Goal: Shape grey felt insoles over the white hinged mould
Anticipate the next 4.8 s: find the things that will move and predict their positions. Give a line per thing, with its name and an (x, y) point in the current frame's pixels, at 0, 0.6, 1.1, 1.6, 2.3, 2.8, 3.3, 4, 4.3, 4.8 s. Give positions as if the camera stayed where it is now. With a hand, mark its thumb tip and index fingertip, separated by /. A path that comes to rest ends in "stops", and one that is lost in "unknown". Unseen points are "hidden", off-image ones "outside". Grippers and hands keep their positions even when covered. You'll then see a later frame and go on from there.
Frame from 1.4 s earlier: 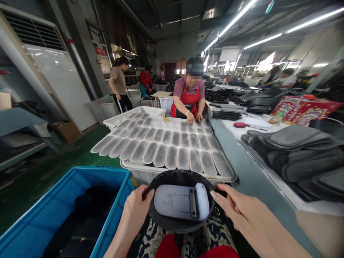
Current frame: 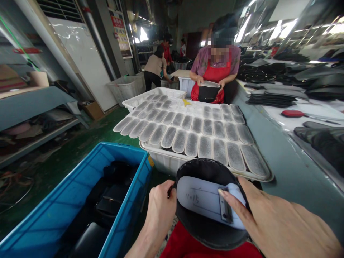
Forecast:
white hinged mould: (212, 203) (215, 199) (214, 197) (223, 193) (221, 200) (222, 197) (220, 207) (226, 203) (229, 202) (224, 202)
black leather shell: (209, 171) (216, 173) (212, 172) (224, 175) (222, 181) (222, 178) (221, 185) (226, 183) (229, 182) (224, 182)
left hand: (171, 190)/(178, 194) (171, 191)/(177, 196) (173, 188)/(176, 191) (179, 183)/(181, 187) (181, 173)/(184, 176) (188, 170)/(185, 175) (184, 172)/(181, 184) (186, 191)/(183, 198) (191, 189)/(186, 196) (182, 186)/(179, 194)
right hand: (231, 194)/(237, 188) (258, 191)/(247, 182) (251, 197)/(245, 192) (266, 193)/(256, 182) (255, 194)/(244, 187) (245, 183)/(243, 189) (247, 190)/(248, 200) unknown

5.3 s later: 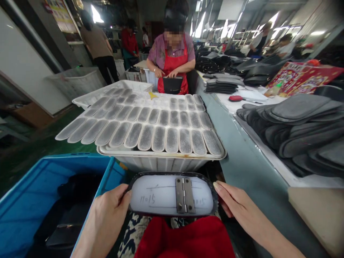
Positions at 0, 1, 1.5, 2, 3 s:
black leather shell: (172, 174) (175, 171) (179, 169) (176, 172) (174, 174)
left hand: (130, 191)/(129, 203) (130, 186)/(126, 199) (129, 185)/(133, 195) (143, 172)/(143, 182) (141, 210)/(143, 220)
right hand: (216, 182)/(223, 202) (207, 188)/(213, 201) (211, 187)/(209, 193) (198, 174)/(201, 180) (193, 217)/(190, 231)

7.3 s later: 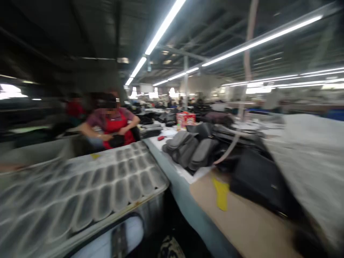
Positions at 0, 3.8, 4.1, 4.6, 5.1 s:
black leather shell: hidden (97, 229) (94, 230) (86, 233) (91, 231)
grey oval felt insole: hidden (99, 253) (96, 254) (88, 254) (94, 250)

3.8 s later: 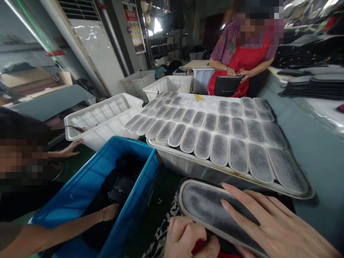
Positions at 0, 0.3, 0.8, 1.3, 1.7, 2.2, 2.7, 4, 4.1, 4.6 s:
black leather shell: (223, 186) (221, 185) (222, 189) (221, 185) (219, 186) (222, 187) (225, 188) (241, 197) stops
grey oval felt insole: (226, 216) (224, 215) (226, 217) (226, 213) (223, 213) (225, 216) (232, 217) (244, 226) stops

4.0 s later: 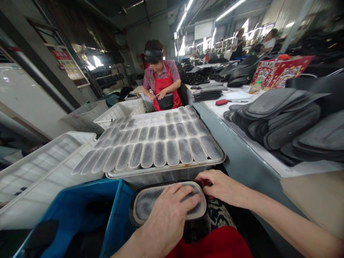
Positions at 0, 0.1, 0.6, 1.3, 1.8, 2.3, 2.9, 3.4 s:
left hand: (187, 207)/(204, 201) (190, 206)/(203, 200) (192, 207)/(203, 202) (197, 206)/(200, 193) (197, 205)/(200, 196) (194, 203)/(200, 195) (198, 205)/(204, 190) (195, 206)/(206, 209)
right hand: (206, 192)/(198, 192) (206, 191)/(196, 191) (206, 188)/(198, 190) (198, 179)/(197, 186) (202, 197)/(198, 187) (204, 199)/(199, 186) (201, 191)/(197, 182) (202, 192)/(198, 183)

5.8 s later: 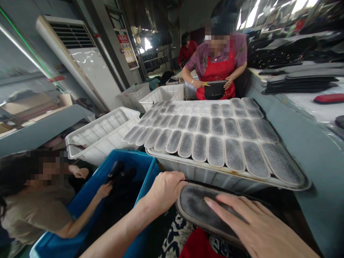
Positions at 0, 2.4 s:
black leather shell: (223, 190) (214, 189)
left hand: (186, 181)/(184, 192) (177, 188)/(187, 187)

